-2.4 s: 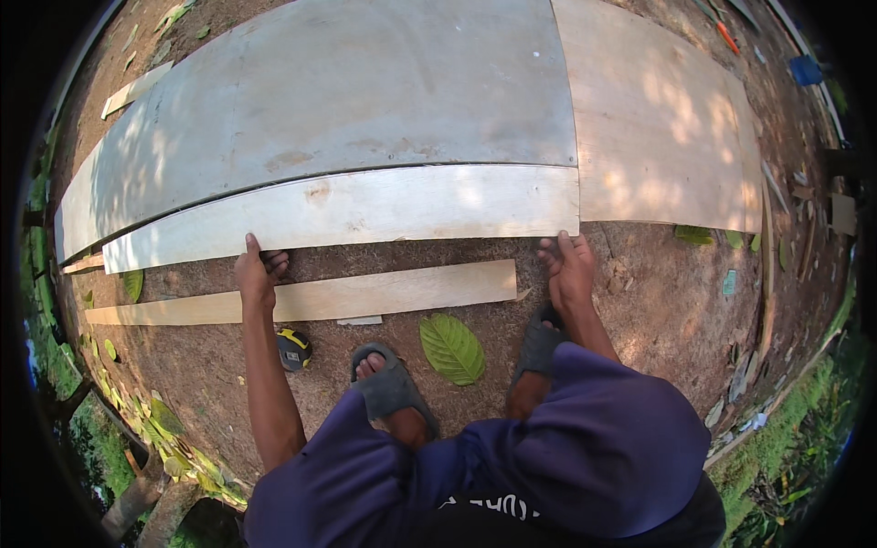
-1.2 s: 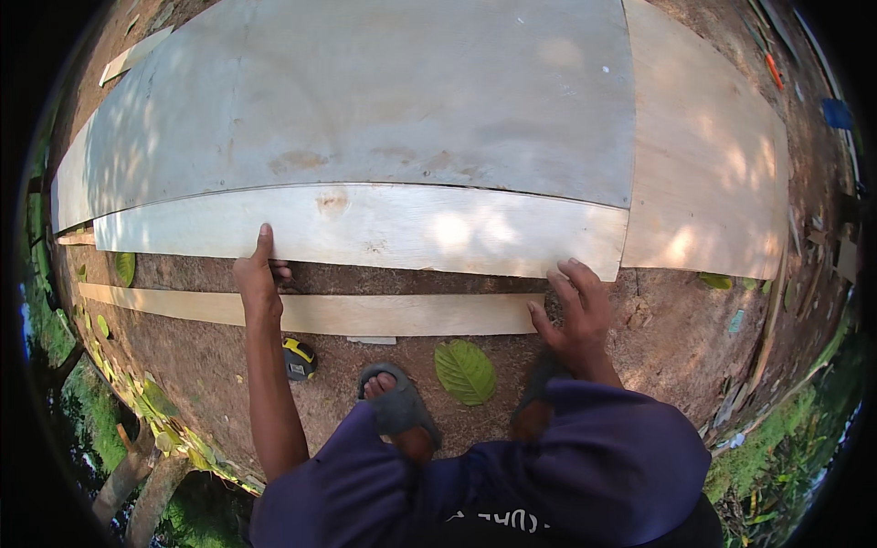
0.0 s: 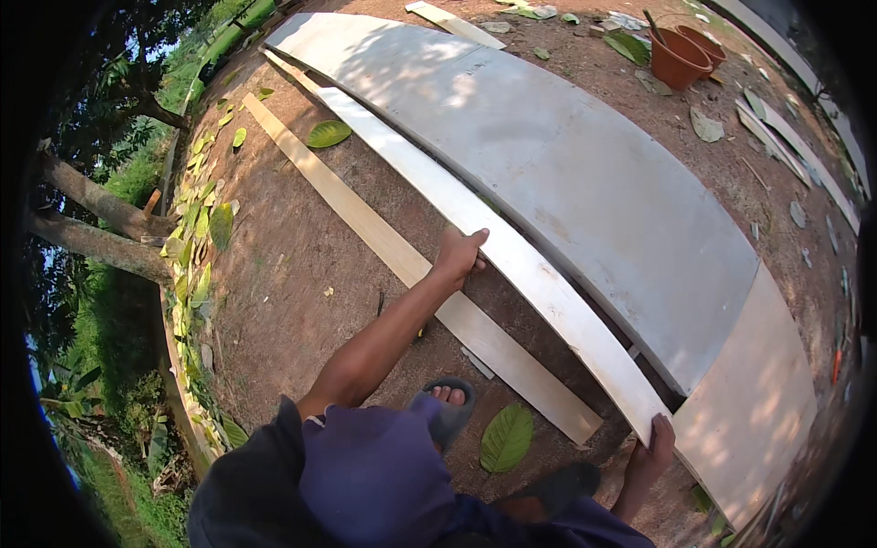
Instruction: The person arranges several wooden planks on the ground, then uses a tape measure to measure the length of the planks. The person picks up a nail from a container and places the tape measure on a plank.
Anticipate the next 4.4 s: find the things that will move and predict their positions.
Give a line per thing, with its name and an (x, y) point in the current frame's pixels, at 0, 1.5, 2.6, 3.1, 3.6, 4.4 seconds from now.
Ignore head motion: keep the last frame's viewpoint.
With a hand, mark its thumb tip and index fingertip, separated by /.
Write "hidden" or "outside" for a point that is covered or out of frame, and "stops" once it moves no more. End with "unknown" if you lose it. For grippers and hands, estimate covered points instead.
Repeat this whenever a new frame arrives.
wide pale plywood strip: (491, 236) (470, 241) (518, 288) (532, 281) (532, 286) (498, 247)
left hand: (488, 229)/(477, 238) (449, 226)/(446, 228) (418, 193)/(420, 199) (436, 194)/(435, 211) (437, 203)/(438, 217) (462, 204)/(435, 217)
right hand: (644, 433)/(657, 417) (677, 442)/(663, 428) (634, 429)/(620, 426) (653, 420)/(639, 421) (651, 425)/(636, 424) (660, 429)/(648, 429)

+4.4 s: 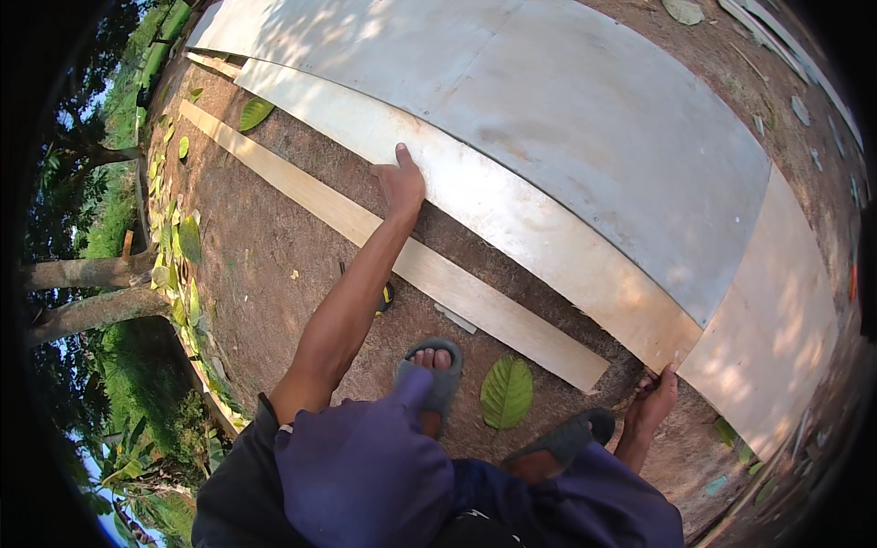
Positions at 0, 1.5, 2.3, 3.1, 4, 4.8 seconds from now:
wide pale plywood strip: (459, 182) (502, 205) (502, 205) (510, 211) (509, 207) (503, 220)
yellow and black tape measure: (385, 296) (523, 374) (530, 425) (551, 440) (551, 436) (539, 430)
left hand: (404, 146)/(382, 167) (523, 387)/(523, 358) (489, 212)/(489, 238) (487, 222)/(481, 235) (488, 222)/(484, 238) (477, 230)/(476, 248)
right hand: (675, 367)/(663, 365) (503, 396)/(527, 343) (524, 424)/(528, 395) (558, 431)/(561, 416) (555, 422)/(556, 409) (543, 424)/(546, 407)

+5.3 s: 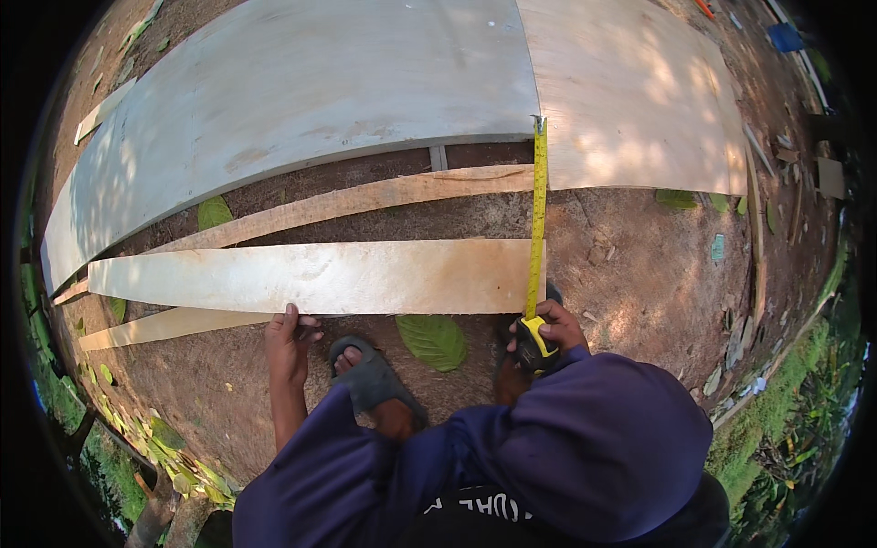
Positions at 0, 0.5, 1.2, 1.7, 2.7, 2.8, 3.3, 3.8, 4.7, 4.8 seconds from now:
wide pale plywood strip: (315, 278) (298, 286) (292, 303) stops
yellow and black tape measure: (536, 342) (556, 340) (538, 319) (539, 319) (549, 322) stops
left hand: (289, 303)/(300, 312) (270, 309)/(280, 317) (266, 323)/(277, 335) (268, 322)/(278, 331) (269, 323)/(279, 327) stops
right hand: (540, 331)/(525, 315) (564, 324)/(546, 306) (543, 312)/(530, 304) (545, 311)/(532, 305) (553, 307)/(541, 303) stops

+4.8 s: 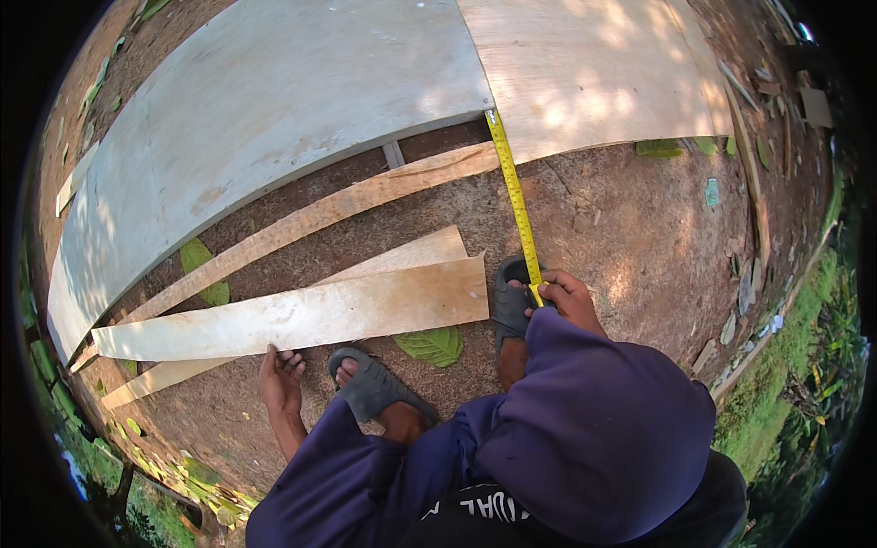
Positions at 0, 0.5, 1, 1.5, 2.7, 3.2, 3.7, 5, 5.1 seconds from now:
yellow and black tape measure: (539, 297) (540, 298) (536, 296) (533, 296) (452, 342) (460, 337) (520, 296) (480, 96) (490, 97)
left hand: (267, 347)/(278, 347) (267, 347)/(277, 347) (267, 346)/(278, 347) (267, 347)/(277, 349) (288, 340)/(301, 344) (286, 341)/(300, 345) (326, 352)/(334, 373) (394, 365)/(386, 363) (393, 364)/(385, 362)
right hand: (543, 288)/(531, 281) (542, 285)/(533, 283) (537, 282)/(530, 281) (532, 285)/(528, 283) (441, 330)/(441, 319) (448, 324)/(447, 316) (506, 277)/(495, 278) (446, 175)/(460, 154) (444, 198)/(457, 176)

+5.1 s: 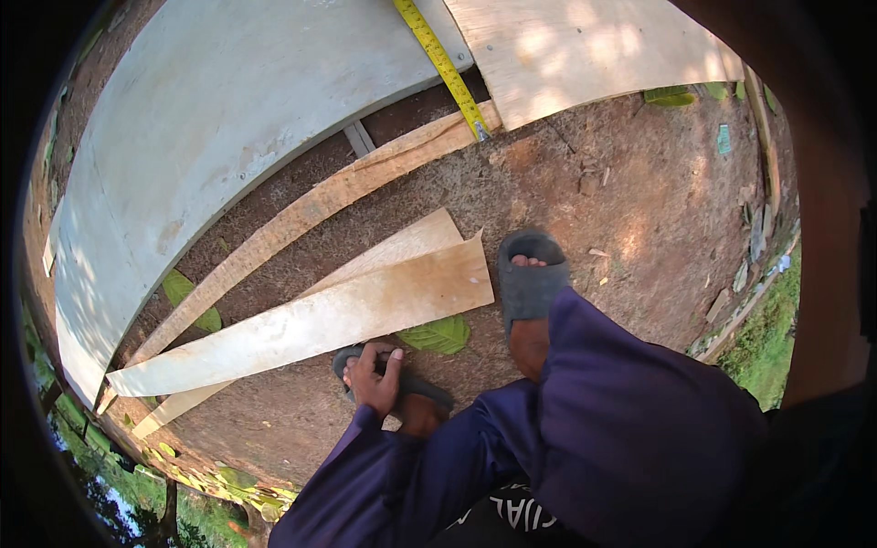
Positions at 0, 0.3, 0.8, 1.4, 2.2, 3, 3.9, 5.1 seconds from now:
yellow and black tape measure: (438, 58) (411, 57) (417, 61) (419, 65) (415, 61) (417, 79) (315, 146) hidden
right hand: (403, 206)/(415, 171) (423, 241)/(432, 207) (422, 245)/(426, 204) (427, 248)/(425, 200) (429, 250)/(418, 193) outside outside unknown

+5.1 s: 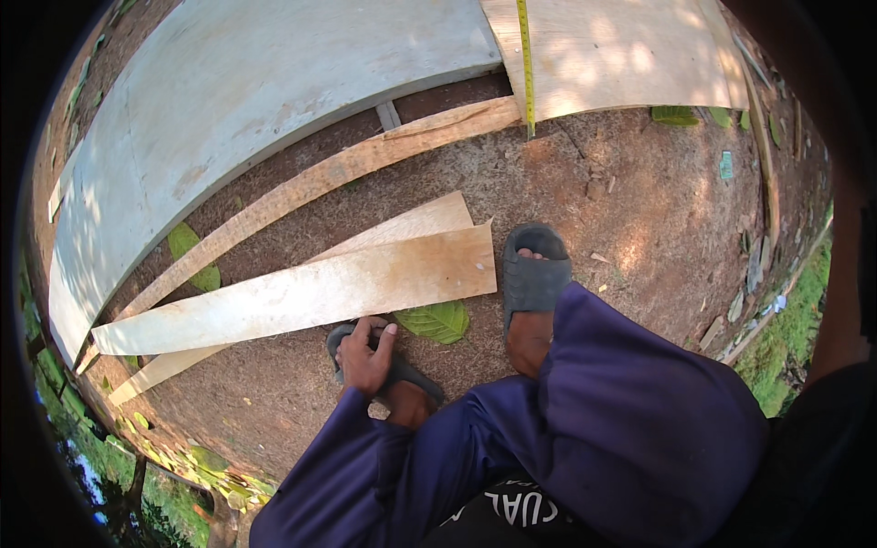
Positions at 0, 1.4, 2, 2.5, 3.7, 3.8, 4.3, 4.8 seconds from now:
wide pale plywood strip: (299, 297) (299, 297) (299, 297) (299, 297) (299, 297) (299, 297) (249, 314) (260, 310)
yellow and black tape measure: hidden (569, 55) (509, 47) (503, 50) (417, 123) (395, 142) (362, 149) (332, 125)
left hand: (393, 329)/(384, 328) (391, 327)/(382, 326) (389, 326)/(382, 326) (389, 327)/(382, 327) (397, 324)/(391, 326) (378, 326)/(377, 329) (302, 319)/(312, 320) (310, 317)/(312, 309)

